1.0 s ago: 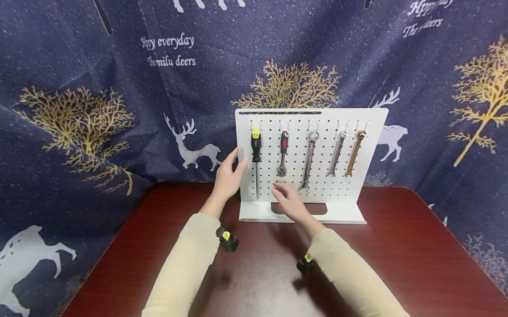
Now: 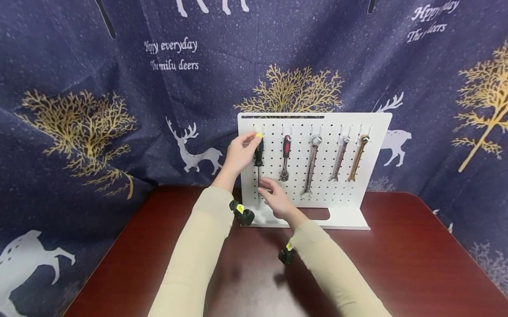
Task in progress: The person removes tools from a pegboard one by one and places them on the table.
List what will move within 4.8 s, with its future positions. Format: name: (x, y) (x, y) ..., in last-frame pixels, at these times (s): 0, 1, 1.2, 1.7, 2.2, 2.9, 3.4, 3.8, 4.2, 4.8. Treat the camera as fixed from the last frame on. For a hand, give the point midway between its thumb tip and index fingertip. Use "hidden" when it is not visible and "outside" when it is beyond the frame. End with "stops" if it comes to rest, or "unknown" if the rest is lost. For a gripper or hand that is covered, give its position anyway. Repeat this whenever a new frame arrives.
black and yellow screwdriver: (259, 166) (257, 173) (258, 173) (259, 174) (259, 175) (253, 188) (252, 202) (251, 215) (251, 228) (248, 246)
left hand: (256, 133) (257, 138) (257, 137) (257, 137) (256, 137) (248, 149) (250, 163) (250, 175) (249, 187) (248, 204)
right hand: (258, 184) (253, 199) (254, 199) (256, 199) (257, 201) (252, 213) (251, 229) (251, 243) (249, 257) (245, 272)

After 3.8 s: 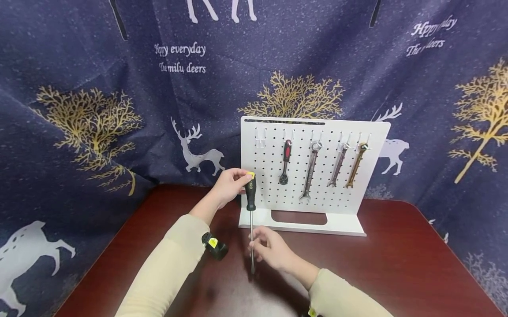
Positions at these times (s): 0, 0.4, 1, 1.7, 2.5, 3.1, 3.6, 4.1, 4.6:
black and yellow screwdriver: (251, 216) (250, 228) (247, 246) (245, 261) (245, 267) stops
left hand: (251, 177) (250, 188) (247, 205) (247, 220) (244, 227) (250, 216) (258, 197) (268, 175) (282, 149)
right hand: (250, 243) (247, 256) (243, 272) (242, 281) (244, 284) (268, 238) (285, 211) (288, 195) (287, 175)

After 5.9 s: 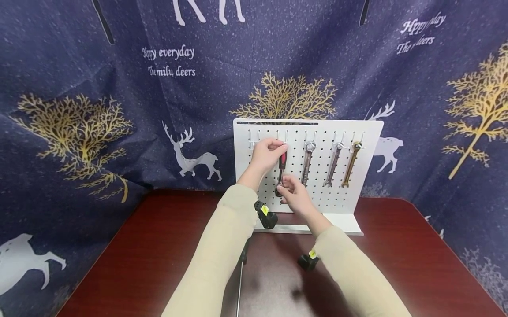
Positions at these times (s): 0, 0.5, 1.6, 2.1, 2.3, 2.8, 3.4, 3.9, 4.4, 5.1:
red and black ratchet: (282, 170) (283, 172) (278, 178) (269, 198) (268, 209) (263, 230) (259, 251) (261, 261) (259, 268) (261, 271)
left hand: (285, 144) (285, 144) (281, 149) (272, 169) (270, 179) (264, 200) (259, 218) (260, 226) (259, 235) (259, 246)
right hand: (278, 182) (279, 184) (276, 192) (269, 212) (266, 221) (260, 241) (256, 256) (260, 250) (262, 239) (262, 246)

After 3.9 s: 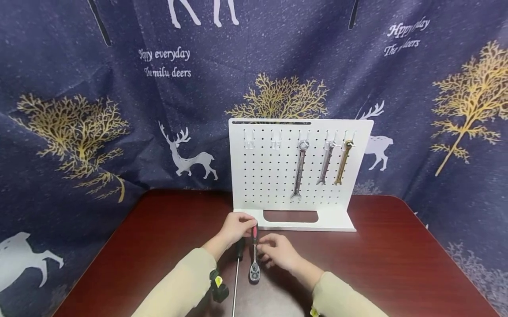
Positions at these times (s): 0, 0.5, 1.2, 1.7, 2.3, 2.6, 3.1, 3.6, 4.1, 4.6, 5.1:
left hand: (255, 223) (254, 232) (255, 243) (261, 222) (268, 201) (271, 192) (282, 176) (298, 156) (306, 144) stops
right hand: (256, 246) (257, 236) (258, 242) (270, 228) (287, 208) (291, 202) (298, 189) (299, 186) (298, 189) (294, 192) (297, 198)

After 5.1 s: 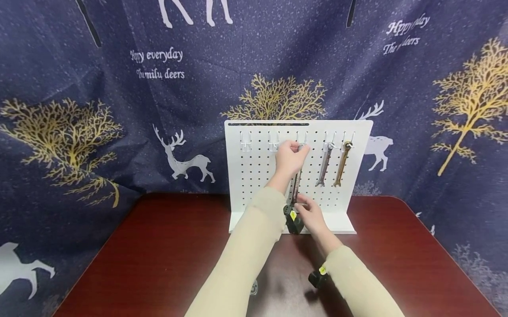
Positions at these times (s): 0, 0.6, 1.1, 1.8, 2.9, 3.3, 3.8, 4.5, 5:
large silver combination wrench: (297, 180) (303, 182) (307, 184) (301, 191) (284, 220) (279, 232) (275, 244) (270, 264) (267, 269)
left hand: (304, 146) (307, 148) (307, 147) (299, 153) (281, 180) (275, 192) (271, 202) (267, 220) (262, 226)
right hand: (296, 200) (300, 207) (304, 208) (300, 216) (284, 245) (277, 255) (274, 267) (275, 229) (271, 231)

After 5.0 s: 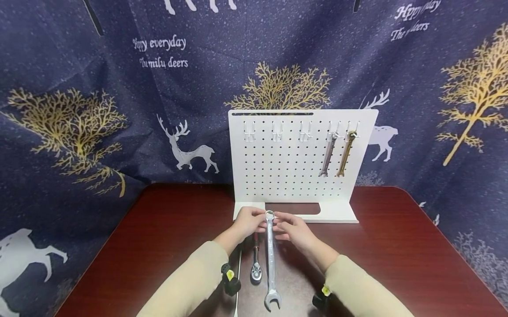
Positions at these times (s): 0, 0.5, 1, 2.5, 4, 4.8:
large silver combination wrench: (271, 257) (270, 263) (270, 266) (275, 273) stops
left hand: (266, 216) (262, 224) (266, 229) (271, 210) (328, 151) (344, 135)
right hand: (275, 220) (274, 226) (274, 229) (291, 217) (327, 176) (329, 164)

